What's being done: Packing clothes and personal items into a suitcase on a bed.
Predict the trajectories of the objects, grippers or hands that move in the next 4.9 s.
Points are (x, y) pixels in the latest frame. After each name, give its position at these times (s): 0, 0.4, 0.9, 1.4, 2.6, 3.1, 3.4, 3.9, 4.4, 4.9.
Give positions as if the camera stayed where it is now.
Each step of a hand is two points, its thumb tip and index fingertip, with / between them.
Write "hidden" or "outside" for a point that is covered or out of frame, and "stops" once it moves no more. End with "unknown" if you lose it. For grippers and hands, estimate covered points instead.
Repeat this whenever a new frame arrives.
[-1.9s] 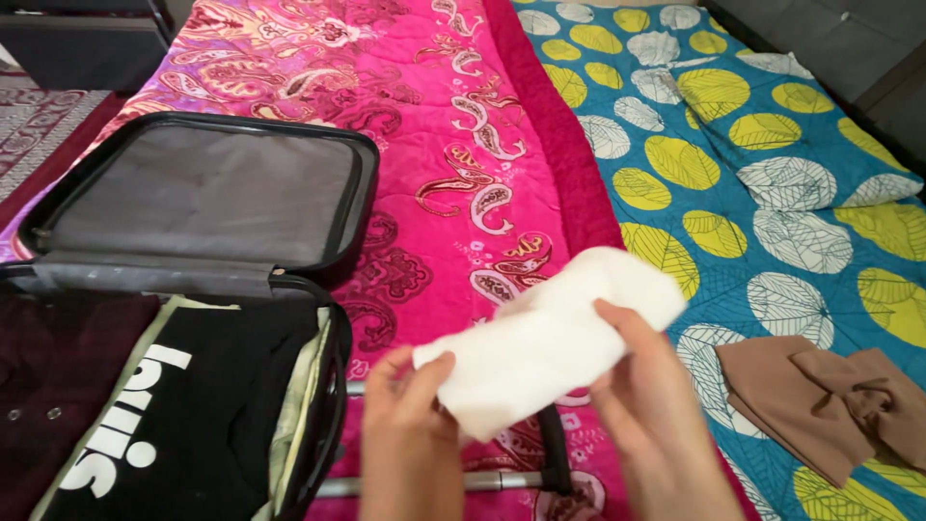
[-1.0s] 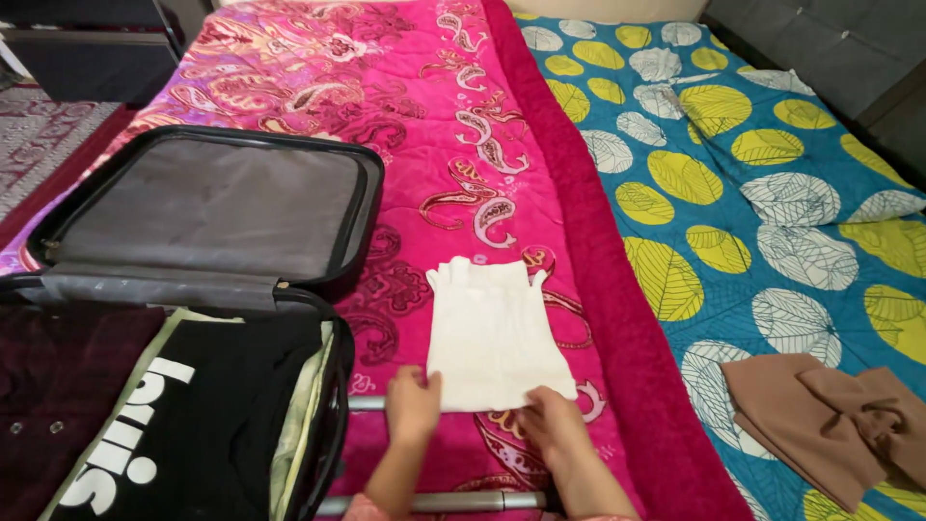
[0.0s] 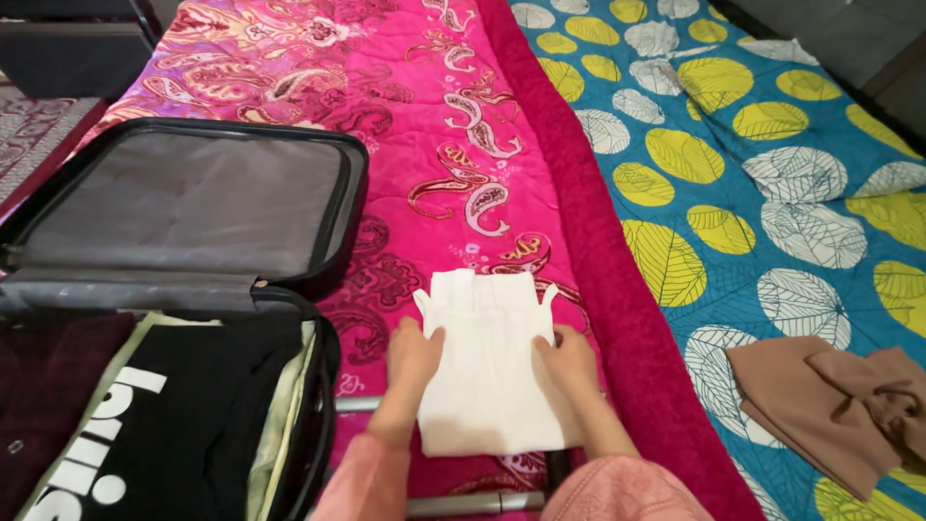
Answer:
white tank top: (489, 362) (488, 372) (490, 368) (490, 375) (500, 375) (493, 376) (494, 373) (492, 366) (503, 415) (502, 407)
left hand: (439, 337)/(414, 335) (439, 323)/(435, 322) (441, 331)/(426, 329) (435, 318)/(434, 323) (434, 279)/(436, 274) (413, 285)/(413, 277) (399, 333)/(392, 331) (437, 423)/(424, 424) (440, 460)/(414, 477) (440, 443)/(419, 442)
right hand: (537, 340)/(550, 332) (530, 322)/(535, 314) (533, 326)/(539, 313) (533, 309)/(538, 317) (532, 273)/(536, 278) (519, 278)/(521, 278) (589, 302)/(569, 304) (571, 413)/(563, 404) (586, 419)/(603, 453) (558, 407)/(572, 395)

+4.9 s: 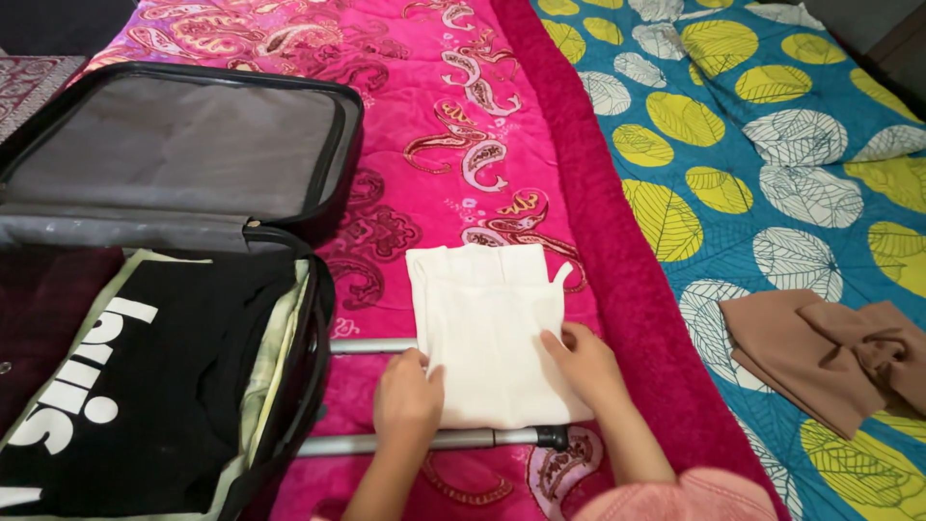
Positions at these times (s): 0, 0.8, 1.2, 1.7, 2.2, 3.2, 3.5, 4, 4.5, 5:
left hand: (438, 361)/(419, 362) (430, 347)/(424, 338) (426, 349)/(419, 334) (429, 341)/(416, 333) (429, 339)/(419, 335) (441, 358)/(432, 376) (443, 378)/(446, 379) (433, 382)/(427, 398) (432, 354)/(420, 353) (431, 323)/(418, 323)
right hand: (546, 337)/(560, 328) (545, 323)/(547, 307) (543, 327)/(542, 308) (550, 316)/(552, 303) (552, 345)/(566, 347) (571, 349)/(572, 370) (576, 362)/(569, 377) (587, 369)/(588, 382) (572, 331)/(573, 333) (543, 314)/(556, 311)

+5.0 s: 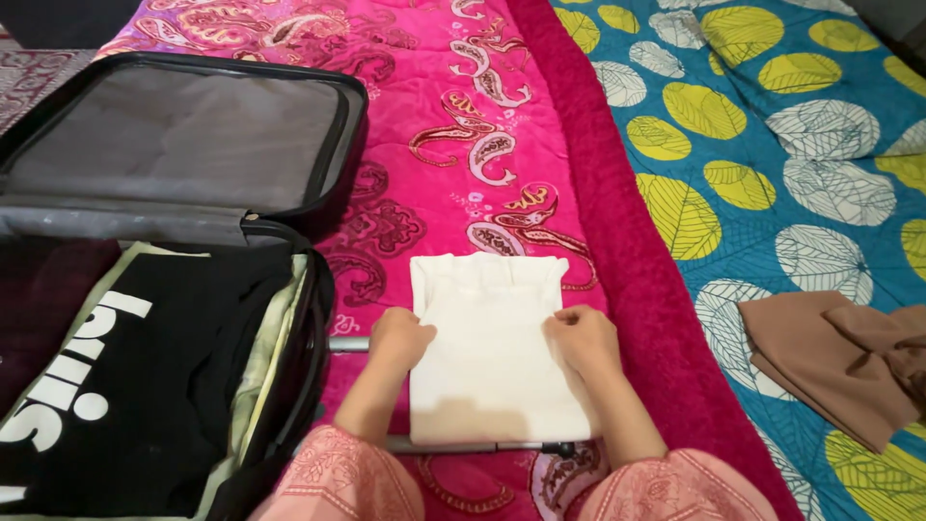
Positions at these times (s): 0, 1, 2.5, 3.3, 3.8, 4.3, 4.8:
left hand: (432, 329)/(418, 328) (418, 294)/(400, 282) (397, 289)/(392, 288) (424, 279)/(408, 279) (425, 269)/(407, 259) (417, 279)/(412, 252) (416, 249)/(420, 255)
right hand: (548, 322)/(561, 318) (535, 289)/(540, 270) (568, 293)/(568, 276) (543, 273)/(554, 260) (543, 272)/(556, 262) (541, 281)/(543, 254) (551, 254)/(547, 248)

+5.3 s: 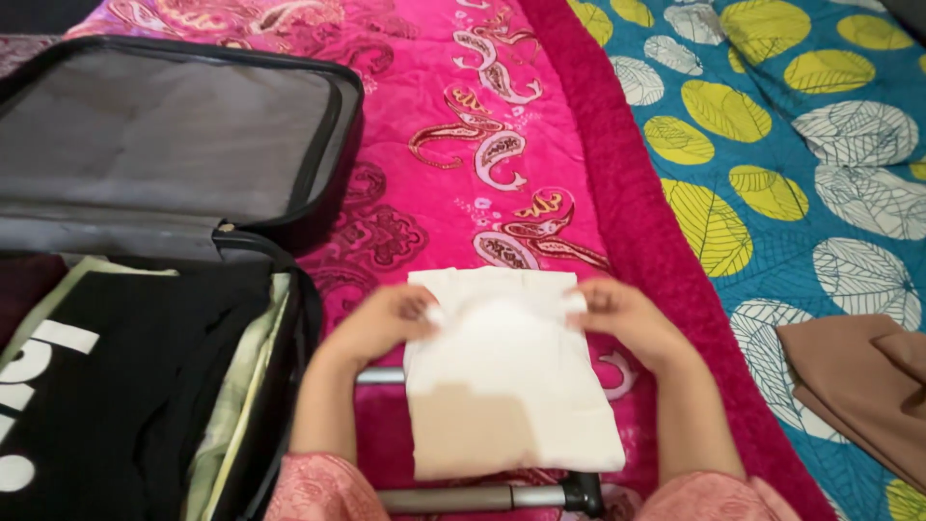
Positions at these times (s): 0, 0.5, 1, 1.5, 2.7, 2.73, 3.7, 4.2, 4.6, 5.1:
left hand: (433, 325)/(435, 308) (433, 364)/(441, 347) (435, 366)/(442, 348) (442, 333)/(441, 322) (416, 268)/(403, 271) (420, 264)/(407, 266) (481, 294)/(460, 263) (469, 392)/(446, 362) (488, 399)/(468, 359) (418, 328)/(413, 327)
right hand: (573, 306)/(569, 286) (578, 350)/(556, 333) (577, 353)/(555, 335) (571, 326)/(558, 310) (576, 271)/(592, 265) (576, 268)/(589, 261) (492, 297)/(503, 267) (585, 368)/(580, 345) (542, 386)/(547, 344) (609, 315)/(609, 314)

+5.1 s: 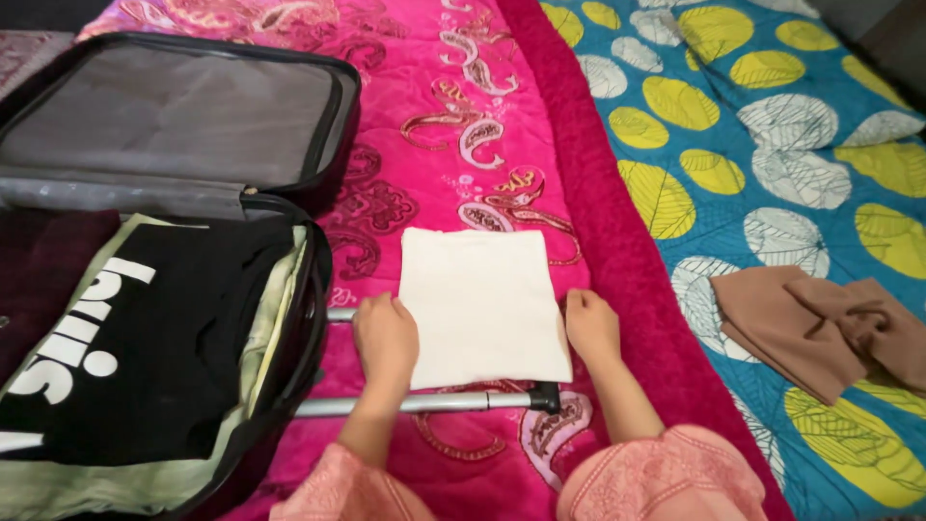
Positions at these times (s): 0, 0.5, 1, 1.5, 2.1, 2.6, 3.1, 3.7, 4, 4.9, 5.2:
white tank top: (480, 307) (482, 294) (485, 298) (490, 296) (507, 313) (511, 383) (534, 382) (270, 278) (209, 335) (39, 272) outside
left hand: (395, 301)/(391, 301) (420, 271)/(397, 285) (418, 275)/(398, 288) (427, 261)/(406, 274) (411, 269)/(432, 274) (403, 297)/(416, 288) (417, 295)/(425, 284) (146, 204)/(164, 191) (131, 293)/(128, 286) outside outside
right hand: (575, 287)/(576, 289) (535, 278)/(554, 283) (536, 278)/(552, 280) (535, 277)/(536, 278) (567, 263)/(548, 253) (609, 315)/(579, 285) (640, 319)/(608, 283) (397, 219)/(393, 180) (292, 298)/(302, 270) (136, 239)/(135, 149) (8, 226)/(22, 133)

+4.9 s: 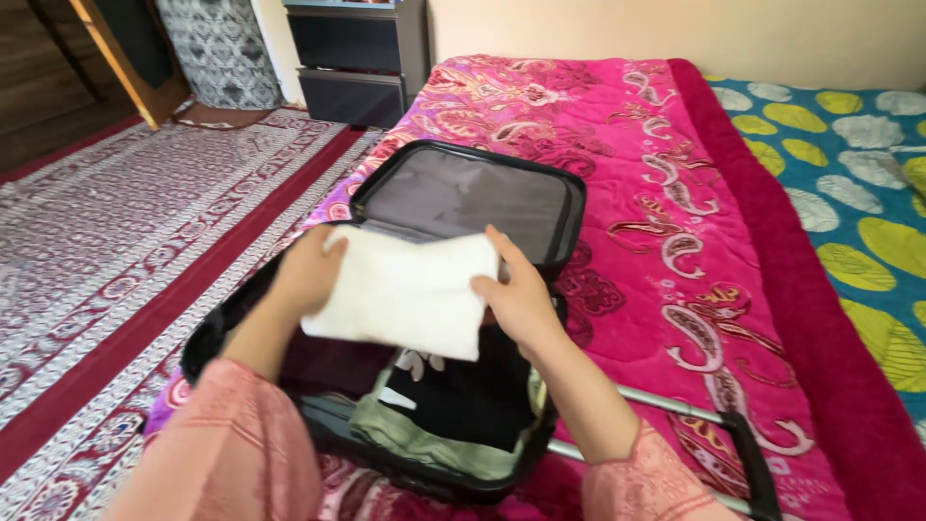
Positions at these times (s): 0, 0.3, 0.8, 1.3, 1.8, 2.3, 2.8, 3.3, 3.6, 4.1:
white tank top: (405, 289) (345, 266) (476, 295) (493, 351) (493, 335) stops
left hand: (341, 242)/(329, 231) (287, 213)/(276, 206) (409, 252)/(399, 245) (430, 329)/(420, 324) (478, 319)/(457, 286) (485, 330)/(465, 295) (679, 345)/(665, 340) (668, 399)/(657, 394) (660, 399)/(650, 395) (779, 359)/(777, 342)
right hand: (474, 282)/(488, 224) (410, 258)/(428, 205) (547, 302)/(556, 259) (547, 383)/(564, 335) (501, 337)/(524, 302) (520, 371)/(538, 339) outside outside outside outside

